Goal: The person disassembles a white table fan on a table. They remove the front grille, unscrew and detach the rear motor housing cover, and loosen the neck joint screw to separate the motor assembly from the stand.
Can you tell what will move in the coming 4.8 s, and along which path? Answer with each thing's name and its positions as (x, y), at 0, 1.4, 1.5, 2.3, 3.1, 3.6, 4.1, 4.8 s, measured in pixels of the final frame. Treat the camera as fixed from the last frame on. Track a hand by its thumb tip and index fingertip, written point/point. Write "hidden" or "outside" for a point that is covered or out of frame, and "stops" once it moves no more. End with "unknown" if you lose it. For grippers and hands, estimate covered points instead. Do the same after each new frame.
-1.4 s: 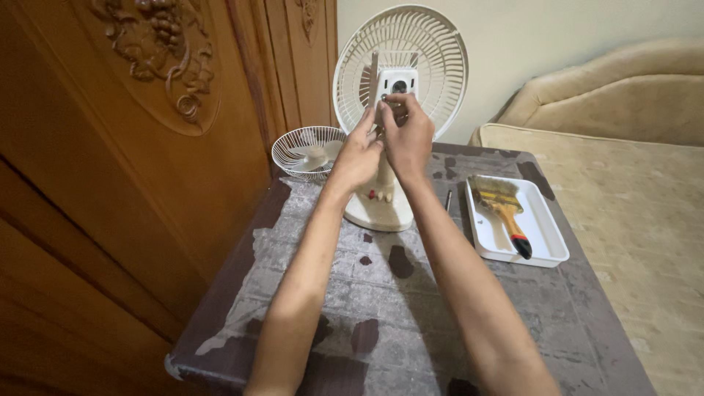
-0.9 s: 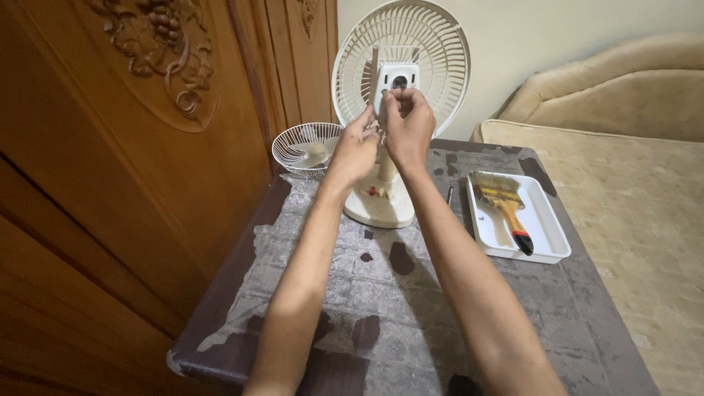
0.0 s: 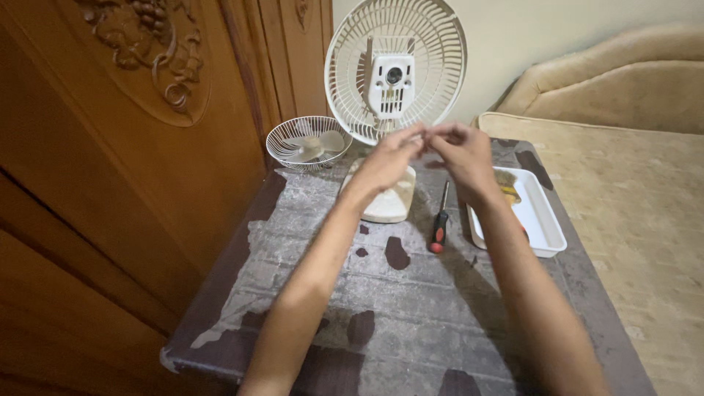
left hand: (418, 143)/(422, 126) (480, 225)/(485, 225) (477, 225)/(480, 223) (337, 80)/(307, 49) (338, 116)/(318, 87) (340, 117)/(319, 86) (336, 117)/(315, 87) (334, 109)/(313, 76)
right hand: (430, 137)/(428, 134) (482, 219)/(483, 218) (483, 219)/(483, 219) (456, 95)/(474, 84) (440, 123)/(452, 97) (438, 127)/(451, 102) (440, 125)/(452, 104) (450, 116)/(465, 98)

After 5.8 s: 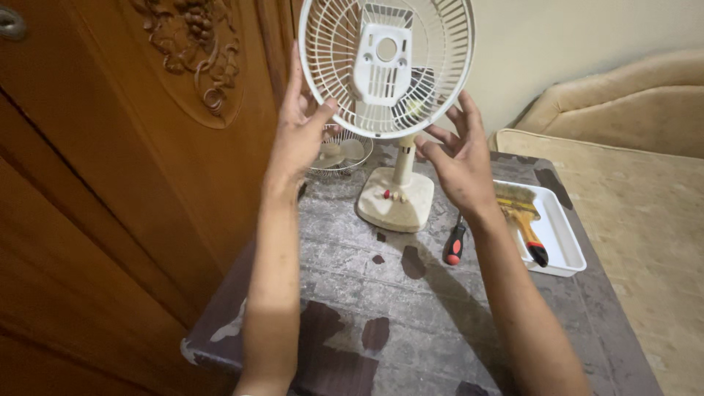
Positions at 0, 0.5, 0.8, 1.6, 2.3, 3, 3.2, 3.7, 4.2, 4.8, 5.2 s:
white plastic rear fan grille: (386, 53) (349, 48) (321, 65) (320, 105) (323, 133) (328, 138) stops
left hand: (335, 105)/(295, 50) (294, 93)/(297, 74) (271, 103)/(281, 94) (292, 119)/(293, 114) (303, 152)/(301, 151) (360, 123)/(348, 106) (404, 141)/(395, 117) (412, 155)/(400, 126) (413, 152)/(400, 124) (412, 156)/(404, 134) (411, 163)/(396, 138)
right hand: (422, 141)/(461, 87) (383, 158)/(426, 84) (363, 133)/(396, 87) (346, 140)/(376, 118) (339, 156)/(351, 143) (414, 159)/(419, 163) (416, 164)/(441, 146) (400, 182)/(416, 153) (401, 183)/(414, 153) (397, 187)/(410, 164) (394, 195)/(409, 174)

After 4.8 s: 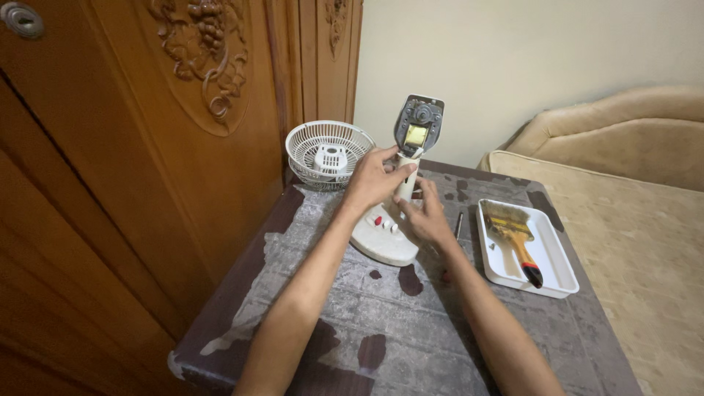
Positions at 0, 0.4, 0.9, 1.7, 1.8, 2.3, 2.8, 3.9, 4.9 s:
white table fan stand with motor: (407, 178) (403, 183) (404, 185) (402, 185) (402, 186) (402, 184) (408, 182) (403, 186) (392, 187)
left hand: (411, 170)/(403, 148) (410, 177)/(396, 152) (418, 174)/(396, 153) (426, 158)/(387, 129) (425, 160)/(385, 129) (426, 160)/(379, 125) (424, 158)/(373, 135) (377, 130)/(398, 133) (411, 159)/(383, 102)
right hand: (395, 200)/(408, 178) (392, 208)/(408, 188) (457, 162)/(434, 152) (454, 160)/(435, 136) (449, 161)/(432, 135) (399, 194)/(404, 159) (402, 191)/(410, 169) (383, 195)/(410, 183) (367, 196)/(400, 164)

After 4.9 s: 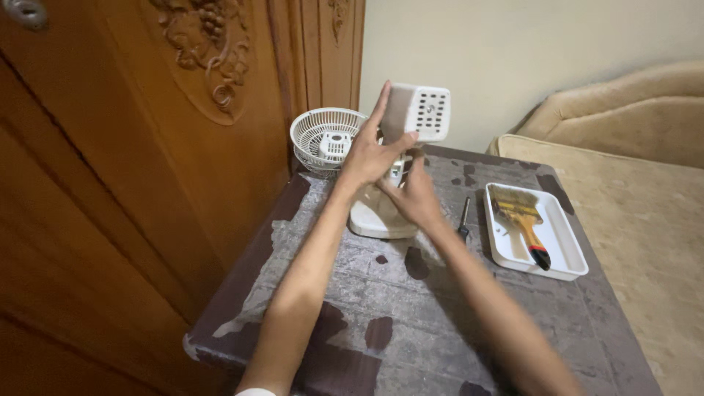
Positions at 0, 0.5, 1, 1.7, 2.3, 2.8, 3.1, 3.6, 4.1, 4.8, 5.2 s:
red and black screwdriver: (463, 229) (463, 232) (551, 151) (551, 121) (547, 119) (542, 120) stops
small silver screw: (431, 109) (431, 109) (431, 109) (443, 103) stops
left hand: (415, 140)/(386, 82) (409, 137)/(387, 82) (416, 138)/(389, 79) (415, 141)/(400, 81) (428, 143)/(438, 103) (421, 132)/(427, 98) (420, 133)/(420, 88) (422, 134)/(415, 83) (424, 136)/(417, 87) (427, 152)/(416, 86) (425, 148)/(409, 87)
right hand: (371, 179)/(404, 146) (442, 234)/(464, 215) (522, 154)/(542, 150) (558, 117)/(609, 114) (552, 113)/(602, 106) (545, 119)/(592, 114) (538, 115)/(586, 117) (555, 117)/(577, 123) (556, 123)/(586, 107) (554, 128)/(595, 97) (556, 122)/(588, 106)

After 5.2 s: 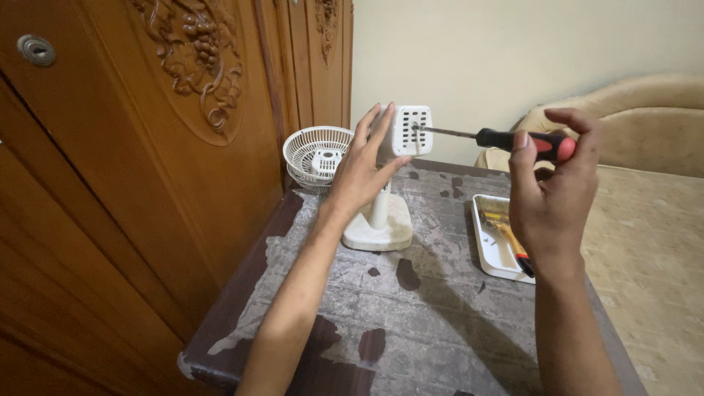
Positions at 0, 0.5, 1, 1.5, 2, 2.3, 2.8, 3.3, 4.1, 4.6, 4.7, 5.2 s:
right hand: (521, 137)/(549, 122) (520, 134)/(549, 117) (521, 140)/(537, 122) (515, 135)/(538, 116) (516, 138)/(554, 106) (518, 135)/(546, 111) (517, 137)/(544, 112) (511, 136)/(538, 119) (515, 138)/(541, 116) (513, 139)/(550, 111) (514, 142)/(557, 110) (517, 140)/(561, 108)

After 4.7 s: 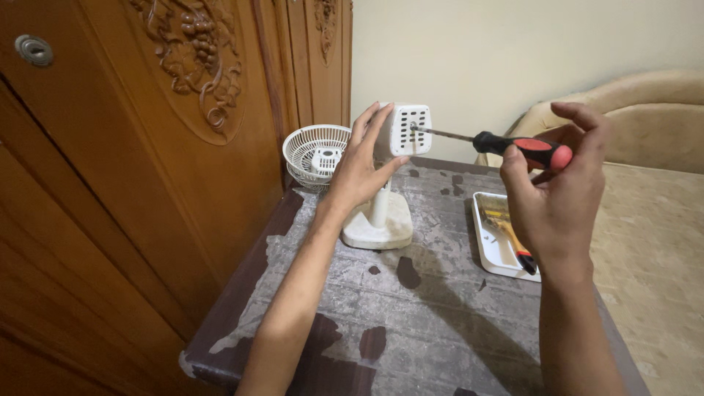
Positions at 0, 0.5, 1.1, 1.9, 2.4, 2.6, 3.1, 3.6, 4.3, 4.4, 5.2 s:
right hand: (514, 142)/(558, 110) (517, 140)/(561, 108) (512, 142)/(558, 110) (514, 143)/(537, 119) (509, 148)/(557, 105) (525, 138)/(558, 108) (517, 139)/(557, 101) (517, 145)/(553, 97) (519, 140)/(557, 100) (522, 144)/(564, 100) (517, 144)/(556, 107)

